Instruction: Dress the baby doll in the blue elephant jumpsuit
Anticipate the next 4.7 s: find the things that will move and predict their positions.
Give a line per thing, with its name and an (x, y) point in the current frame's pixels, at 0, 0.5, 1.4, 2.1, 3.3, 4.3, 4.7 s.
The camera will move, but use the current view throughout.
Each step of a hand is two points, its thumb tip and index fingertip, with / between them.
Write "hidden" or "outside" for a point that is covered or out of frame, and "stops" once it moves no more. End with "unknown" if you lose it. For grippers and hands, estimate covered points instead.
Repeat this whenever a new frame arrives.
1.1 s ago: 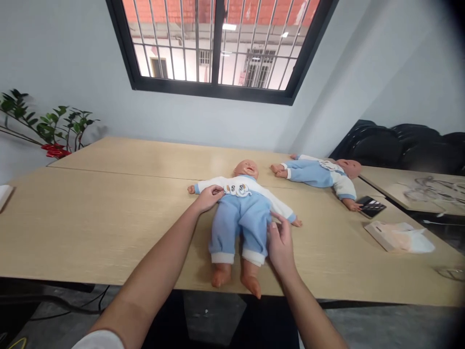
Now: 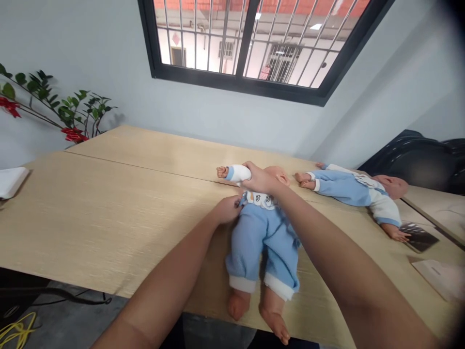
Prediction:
baby doll in blue elephant jumpsuit: (262, 219) (271, 226) (272, 228) (267, 229) stops
left hand: (246, 206)/(242, 201) (252, 207)/(250, 201) (247, 202)/(249, 201) (240, 196)/(240, 193) (258, 200)/(253, 214) (250, 204)/(251, 194) (251, 203)/(248, 193)
right hand: (243, 183)/(239, 170) (250, 181)/(249, 171) (256, 186)/(243, 166) (269, 204)/(247, 197) (257, 191)/(256, 197) (250, 195)/(259, 199) (262, 198)/(260, 195)

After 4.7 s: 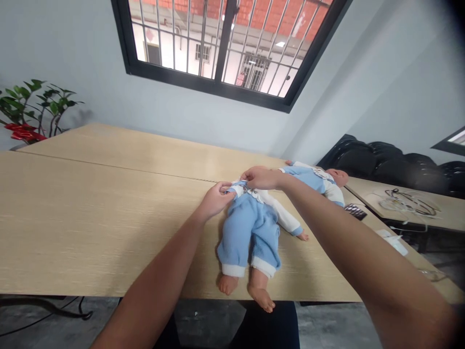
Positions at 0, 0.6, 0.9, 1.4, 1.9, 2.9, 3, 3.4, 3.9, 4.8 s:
left hand: (236, 194)/(233, 186) (236, 194)/(233, 186) (238, 193)/(233, 186) (231, 191)/(229, 189) (229, 189)/(224, 187) (220, 192)/(220, 190) (219, 196)/(220, 191) (216, 188)/(215, 186) (222, 187)/(218, 196) (234, 198)/(225, 185)
right hand: (245, 188)/(243, 186) (246, 188)/(251, 187) (241, 186)/(240, 184) (238, 187)/(235, 188) (234, 184)/(234, 183) (225, 186)/(230, 191) (226, 187)/(229, 189) (224, 177)/(230, 188) (222, 186)/(228, 189) (231, 177)/(237, 181)

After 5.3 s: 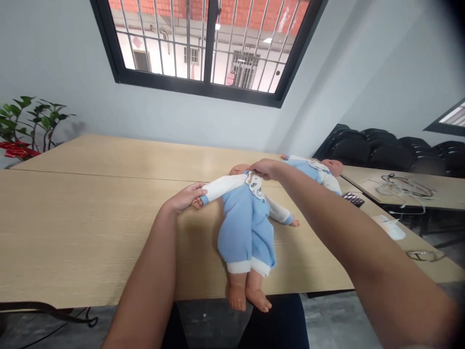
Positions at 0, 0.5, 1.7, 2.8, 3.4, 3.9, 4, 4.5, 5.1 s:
left hand: (209, 192)/(213, 189) (208, 186)/(209, 192) (266, 209)/(262, 207) (248, 194)/(253, 194) (260, 191)/(265, 195) (254, 186)/(258, 187) (251, 186)/(257, 187) (254, 188)/(260, 188) (265, 199)/(264, 195)

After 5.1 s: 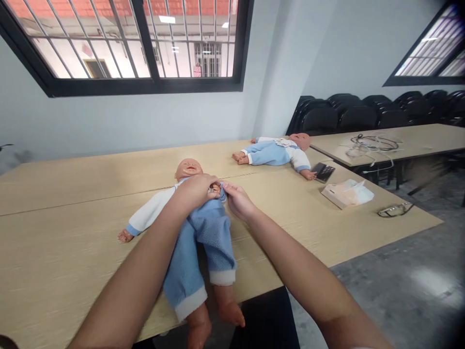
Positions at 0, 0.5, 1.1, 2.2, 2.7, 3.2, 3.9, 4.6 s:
baby doll in blue elephant jumpsuit: (198, 212) (199, 212) (201, 213) (214, 213) (213, 212) (210, 210) (217, 207) (216, 210)
left hand: (218, 192)/(219, 188) (215, 193)/(213, 190) (211, 199)/(219, 194) (210, 190)/(215, 176) (206, 183)/(212, 169) (203, 178)/(208, 164) (260, 235)/(264, 232) (201, 206)/(202, 197)
right hand: (221, 184)/(217, 184) (221, 188)/(219, 194) (229, 187)/(230, 192) (232, 179)/(225, 177) (235, 187)/(231, 190) unknown

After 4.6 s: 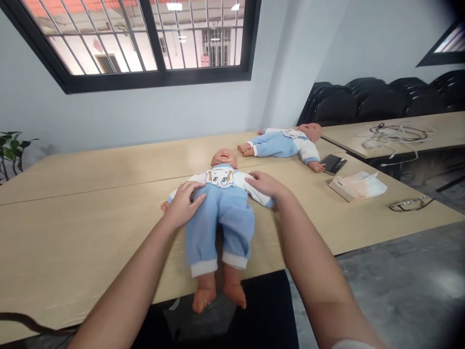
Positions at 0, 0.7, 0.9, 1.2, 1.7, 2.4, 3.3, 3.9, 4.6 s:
baby doll in blue elephant jumpsuit: (220, 199) (220, 204) (219, 207) (219, 207) (217, 208) stops
left hand: (205, 194)/(206, 186) (207, 276)/(204, 242) (207, 280)/(210, 247) (207, 277)/(209, 248) (195, 274)/(194, 271) (190, 281)/(186, 288) outside/(246, 339) (192, 338)/(195, 335) (172, 255)/(198, 248)
right hand: (245, 178)/(245, 176) (246, 273)/(244, 267) (243, 269)/(240, 267) (245, 284)/(241, 284) (205, 313)/(195, 299) (187, 305)/(194, 300) (214, 278)/(219, 276) (225, 280)/(227, 281) (211, 275)/(225, 249)

